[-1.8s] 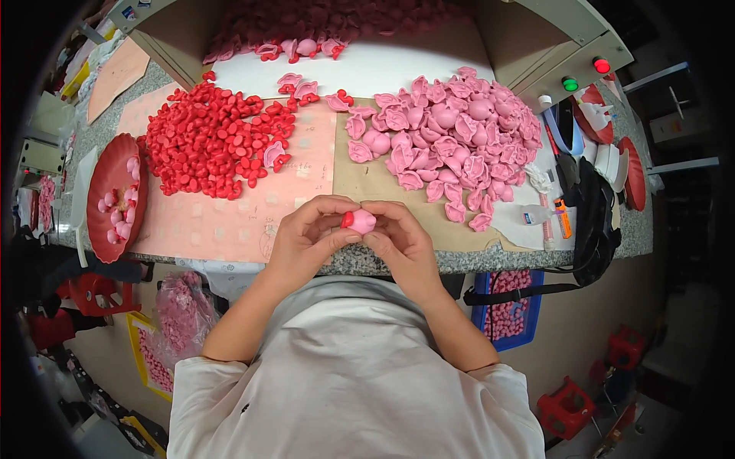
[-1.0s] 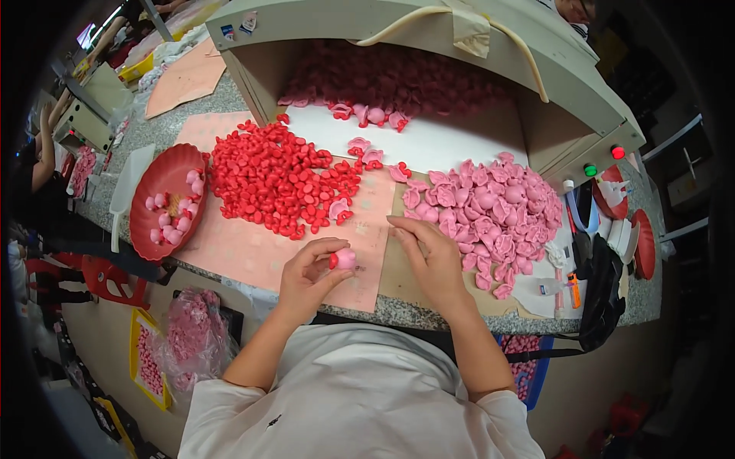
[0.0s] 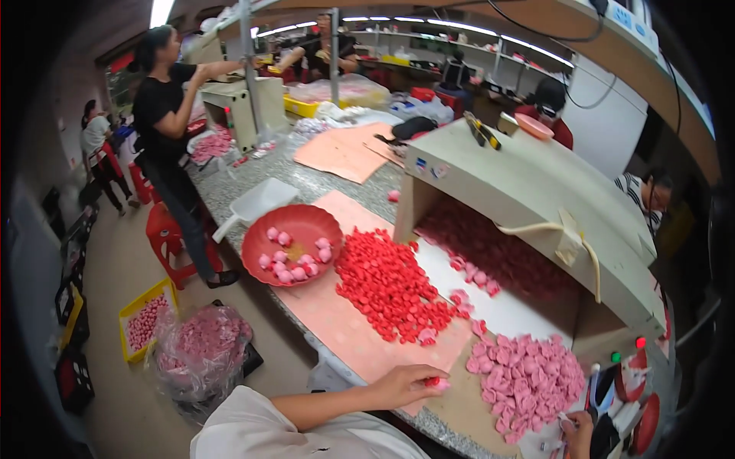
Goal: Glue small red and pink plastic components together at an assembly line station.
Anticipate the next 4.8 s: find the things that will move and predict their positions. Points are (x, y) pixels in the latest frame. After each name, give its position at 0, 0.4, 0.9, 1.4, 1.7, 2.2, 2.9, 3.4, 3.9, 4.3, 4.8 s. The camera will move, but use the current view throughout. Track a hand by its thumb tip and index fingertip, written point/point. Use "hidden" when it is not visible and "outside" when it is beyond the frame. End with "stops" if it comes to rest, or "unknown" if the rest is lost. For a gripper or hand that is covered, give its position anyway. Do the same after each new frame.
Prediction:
pink plastic toy figure with red feet: (438, 383) (438, 364) (437, 373) (438, 370) (441, 369) (442, 369) (445, 364) (442, 364) (438, 371) stops
small white wiping cloth: (566, 420) (592, 446) (457, 383) (444, 371) (447, 375) (448, 368) (485, 383) (492, 398) (439, 375) stops
left hand: (436, 394)/(445, 377) (437, 374)/(444, 358) (435, 380)/(442, 365) (438, 376)/(444, 362) (439, 377)/(445, 364) (443, 376)/(447, 362) (443, 372)/(447, 356) (439, 373)/(445, 356) (439, 376)/(445, 362) stops
right hand: (567, 424)/(570, 417) (593, 449)/(597, 439) (459, 379)/(462, 374) (453, 376)/(457, 366) (453, 385)/(458, 369) (451, 383)/(457, 366) (474, 392)/(480, 379) (464, 381)/(468, 371) (452, 378)/(455, 368) stops

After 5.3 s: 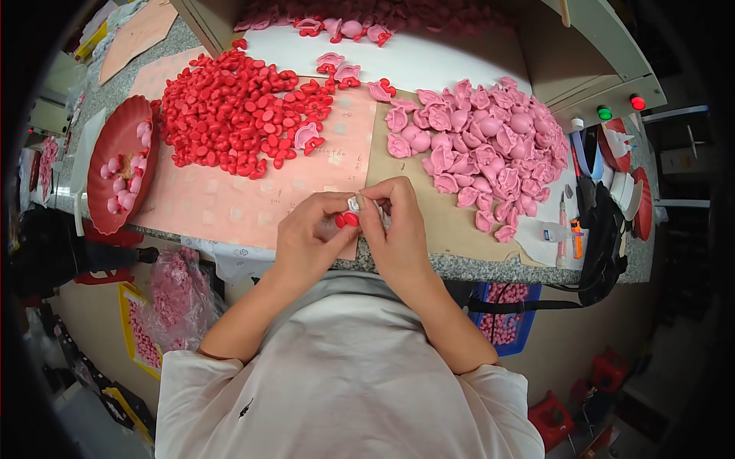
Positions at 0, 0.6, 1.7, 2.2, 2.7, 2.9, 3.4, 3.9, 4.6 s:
pink plastic toy figure with red feet: (348, 217) (292, 220) (343, 303) (337, 295) (344, 323) (345, 327) (363, 320) (325, 295) (332, 329)
small white wiping cloth: (354, 204) (291, 207) hidden hidden hidden hidden hidden hidden hidden
left hand: (352, 221)/(343, 199) (303, 234)/(294, 209) (89, 393)/(65, 381) unknown
right hand: (366, 199)/(372, 194) (306, 208)/(310, 205) (339, 322)/(340, 276) (338, 312)/(336, 267) (343, 341)/(345, 301) (340, 345)/(342, 304) (359, 340)/(361, 298) (322, 311)/(324, 273) (332, 343)/(332, 306)

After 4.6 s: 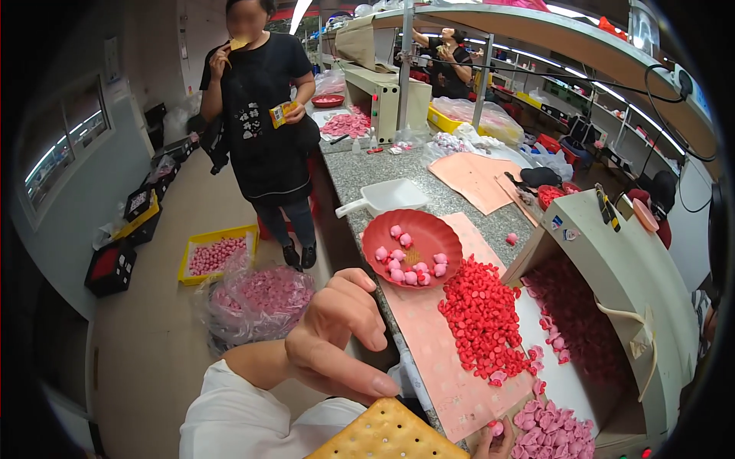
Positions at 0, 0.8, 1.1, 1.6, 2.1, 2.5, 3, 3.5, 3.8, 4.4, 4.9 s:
square yellow cracker: (387, 439) (379, 448) (377, 445) (375, 262) (381, 246) (387, 247) (419, 292) (419, 306) (420, 325) (441, 388) (468, 414)
left hand: (391, 411)/(382, 394) (392, 409)/(375, 410) (385, 413)/(371, 409) (370, 291)/(364, 282) (372, 276)/(369, 270) (377, 276)/(374, 272) (383, 285)/(388, 284) (386, 296)/(392, 295) (383, 308)/(387, 310) (401, 354)/(404, 352) (422, 365)/(435, 381)

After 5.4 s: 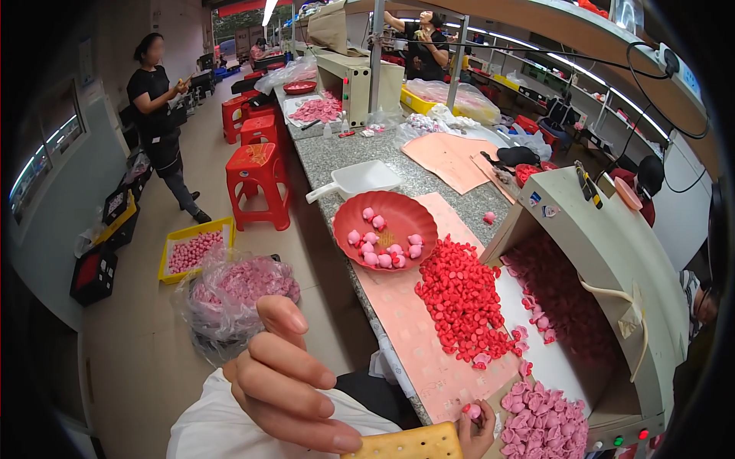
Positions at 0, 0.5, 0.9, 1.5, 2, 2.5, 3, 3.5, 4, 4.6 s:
pink plastic toy figure with red feet: (472, 410) (472, 415) (475, 416) (475, 414) (474, 410) (473, 408) (473, 405) (486, 400) (495, 396) (498, 393)
square yellow cracker: (408, 445) (374, 454) (381, 458) (378, 383) (354, 279) (397, 250) (397, 252) (423, 250) (436, 252) (443, 255)
left hand: (358, 443)/(349, 451) outside outside (332, 381)/(316, 359) (320, 281)/(323, 279) (364, 257)/(369, 260) (366, 261)/(369, 261) (397, 257)/(397, 260) (411, 258)/(412, 256) (422, 261)/(422, 261)
right hand: (466, 416)/(480, 403) (465, 421)/(483, 408) (469, 422)/(487, 408) (469, 421)/(488, 407) (468, 415)/(483, 404) (467, 415)/(479, 404) (467, 413)/(479, 401) (478, 406)/(493, 396) (487, 403)/(502, 392) (491, 400)/(505, 389)

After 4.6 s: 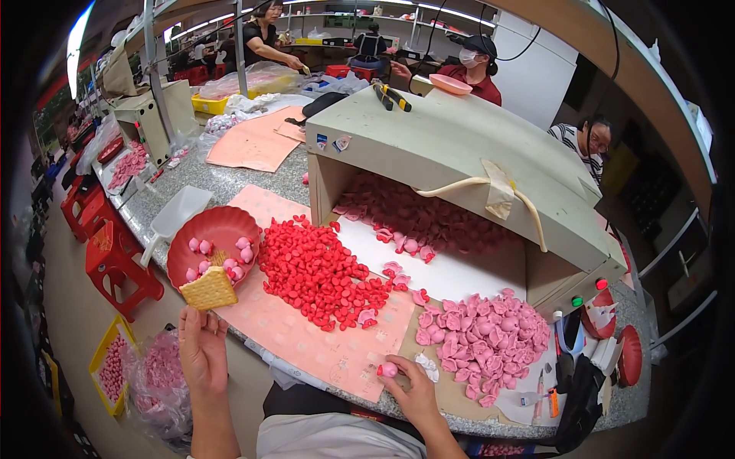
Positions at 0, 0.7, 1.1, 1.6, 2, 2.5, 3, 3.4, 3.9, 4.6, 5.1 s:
pink plastic toy figure with red feet: (387, 369) (386, 373) (384, 372) (374, 384) (375, 386) (375, 386) (375, 392) (381, 381) (375, 379) (373, 381) (388, 393)
square yellow cracker: (209, 289) (211, 295) (211, 296) (198, 319) outside outside outside (211, 430) (211, 344) (223, 309) (249, 313)
left hand: (190, 311)/(193, 309) (192, 315)/(194, 311) (192, 316)/(194, 316) (181, 333)/(180, 331) outside outside outside (183, 415)/(186, 412) (188, 349)/(194, 347) (207, 325)/(215, 327) (232, 328)/(243, 332)
right hand: (385, 380)/(393, 361) (383, 385)/(391, 364) (381, 384)/(390, 364) (372, 396)/(379, 377) (374, 396)/(380, 378) (373, 395)/(381, 376) (372, 402)/(381, 383) (376, 391)/(386, 373) (372, 389)/(380, 371) (371, 392)/(378, 373) (383, 402)/(391, 387)

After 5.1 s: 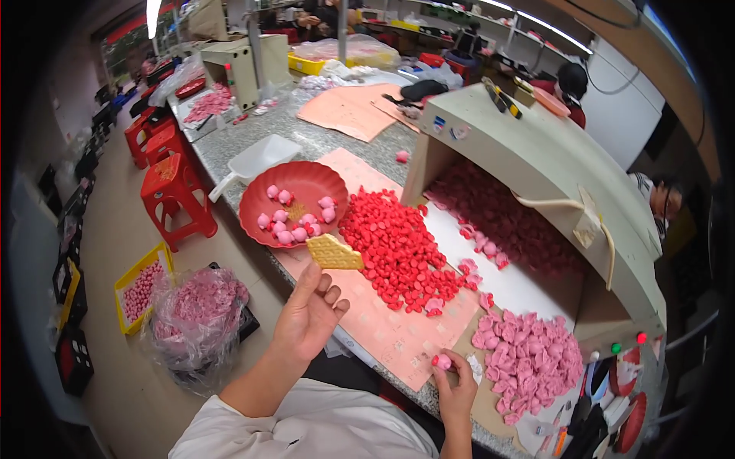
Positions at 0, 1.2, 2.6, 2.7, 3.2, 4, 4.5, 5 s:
pink plastic toy figure with red feet: (442, 361) (478, 328) (475, 332) (476, 329) (469, 333) (465, 339) (453, 343) (337, 289)
square yellow cracker: (334, 252) (388, 270) (397, 428) (398, 425) (374, 431) (356, 408) (358, 409) (333, 395)
left hand: (311, 266)/(322, 271) (374, 278)/(388, 274) (397, 416)/(410, 417) (398, 414)/(413, 409) (383, 426)/(379, 416) (354, 383)/(354, 386) (356, 393)/(354, 386) (328, 393)/(326, 387)
right hand: (436, 370)/(447, 356) (470, 338)/(482, 319) (472, 337)/(477, 322) (471, 335)/(476, 320) (464, 338)/(471, 324) (459, 345)/(468, 329) (445, 350)/(456, 334) (337, 302)/(340, 278)

